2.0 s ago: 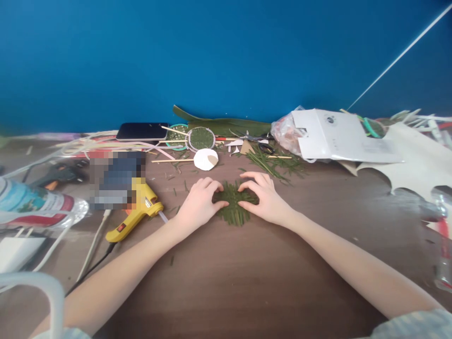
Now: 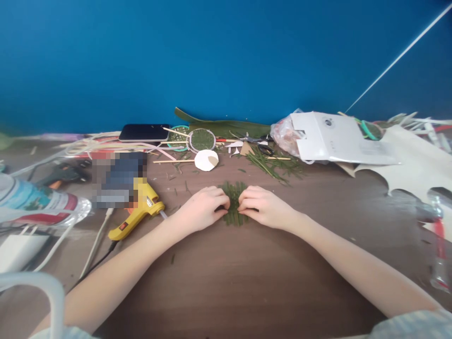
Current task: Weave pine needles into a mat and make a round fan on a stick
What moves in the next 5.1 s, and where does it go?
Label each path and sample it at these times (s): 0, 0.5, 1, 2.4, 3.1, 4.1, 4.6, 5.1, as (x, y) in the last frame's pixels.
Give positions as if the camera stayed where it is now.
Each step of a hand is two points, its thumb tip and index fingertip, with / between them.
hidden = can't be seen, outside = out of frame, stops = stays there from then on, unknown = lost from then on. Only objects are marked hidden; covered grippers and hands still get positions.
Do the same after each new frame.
thin green leaf strip: hidden hidden hidden (257, 160) (262, 155) (239, 190) (237, 195) (236, 200)
left hand: (226, 211)/(226, 212) (223, 211)/(223, 213) (224, 209)/(223, 214) (211, 193)/(209, 195) (214, 192)/(214, 194) (220, 206)/(218, 195) stops
right hand: (240, 210)/(242, 215) (239, 210)/(242, 214) (238, 210)/(242, 214) (263, 162)/(265, 163) (269, 154)/(270, 154) (246, 188)/(249, 191) (250, 199)/(254, 201) (243, 208)/(245, 212)

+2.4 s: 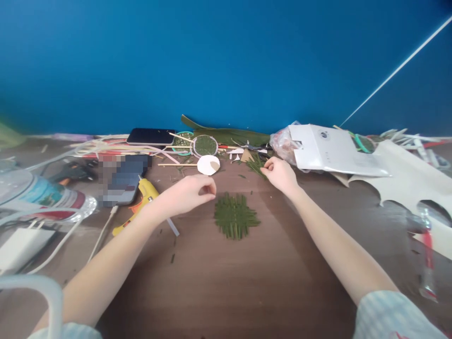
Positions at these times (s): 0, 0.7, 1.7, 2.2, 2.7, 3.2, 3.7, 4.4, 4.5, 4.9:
thin green leaf strip: (257, 167) (262, 163) (239, 194) (237, 199) (236, 203) stops
left hand: (212, 196)/(211, 198) (215, 195)/(215, 197) (220, 209)/(219, 198) (220, 209)/(218, 199) (221, 209)/(219, 198) (221, 209)/(219, 199) (221, 209)/(219, 200) (221, 209)/(224, 196) stops
right hand: (262, 169)/(264, 170) (269, 161)/(270, 162) (246, 193)/(249, 196) (249, 203)/(253, 205) (242, 211)/(244, 216) (244, 204)/(247, 207) stops

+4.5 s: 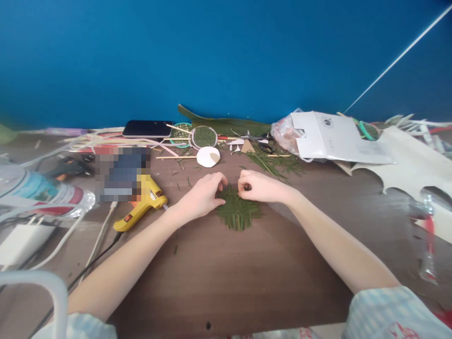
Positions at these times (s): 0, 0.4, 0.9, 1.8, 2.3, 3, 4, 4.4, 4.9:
left hand: (222, 201)/(225, 189) (222, 202)/(226, 191) (227, 197)/(224, 199) (220, 193)/(221, 202) (219, 194)/(220, 203) (218, 194)/(221, 203) (226, 193)/(229, 194) (222, 194)/(229, 194) (225, 196)/(227, 197)
right hand: (242, 194)/(246, 197) (243, 195)/(246, 197) (233, 189)/(239, 193) (233, 196)/(228, 189) (234, 196)/(229, 190) (229, 190)/(230, 191) (229, 185)/(238, 192) (230, 187)/(244, 195) (235, 194)/(246, 195)

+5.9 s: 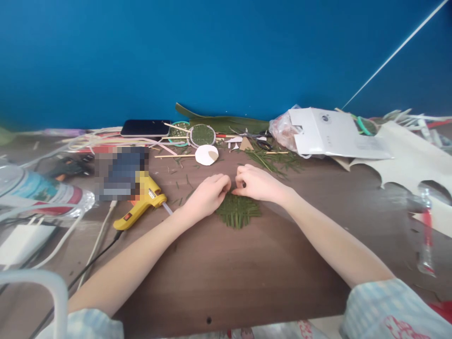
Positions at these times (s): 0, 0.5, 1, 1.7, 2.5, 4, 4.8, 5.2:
left hand: (221, 191)/(226, 193) (224, 194)/(227, 194) (232, 191)/(226, 194) (225, 193)/(226, 195) (224, 193)/(225, 196) (224, 194)/(230, 194) stops
right hand: (233, 192)/(244, 192) (233, 192)/(244, 192) (228, 181)/(237, 191) (234, 194)/(232, 185) (239, 188)/(233, 185) (241, 188)/(238, 181) (243, 188)/(241, 188) (240, 192)/(241, 191)

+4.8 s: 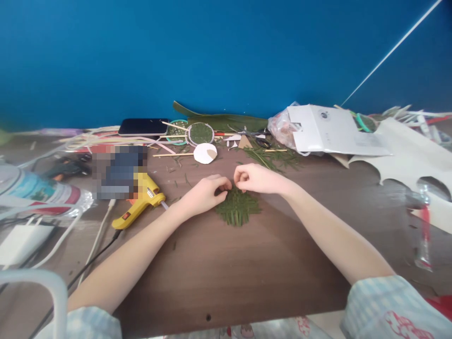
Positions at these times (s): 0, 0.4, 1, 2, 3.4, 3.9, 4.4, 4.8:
right hand: (242, 186)/(239, 186) (238, 190)/(239, 189) (235, 190)/(239, 191) (239, 191)/(241, 189) (240, 192)/(237, 184) (236, 194)/(236, 187) (236, 194)/(238, 187) (238, 191)/(239, 187)

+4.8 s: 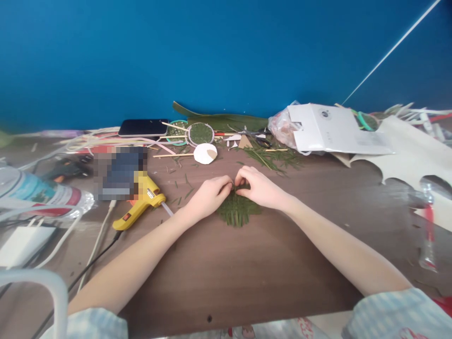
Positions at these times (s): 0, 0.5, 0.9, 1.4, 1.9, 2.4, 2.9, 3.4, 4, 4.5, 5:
right hand: (239, 191)/(239, 187) (241, 190)/(241, 188) (242, 190)/(243, 188) (244, 189)/(241, 188) (243, 189)/(238, 189) (243, 189)/(240, 188) (243, 188)/(235, 182) (238, 182)/(241, 183) (248, 188)/(244, 188) (244, 187)/(245, 189) (252, 185)/(249, 185)

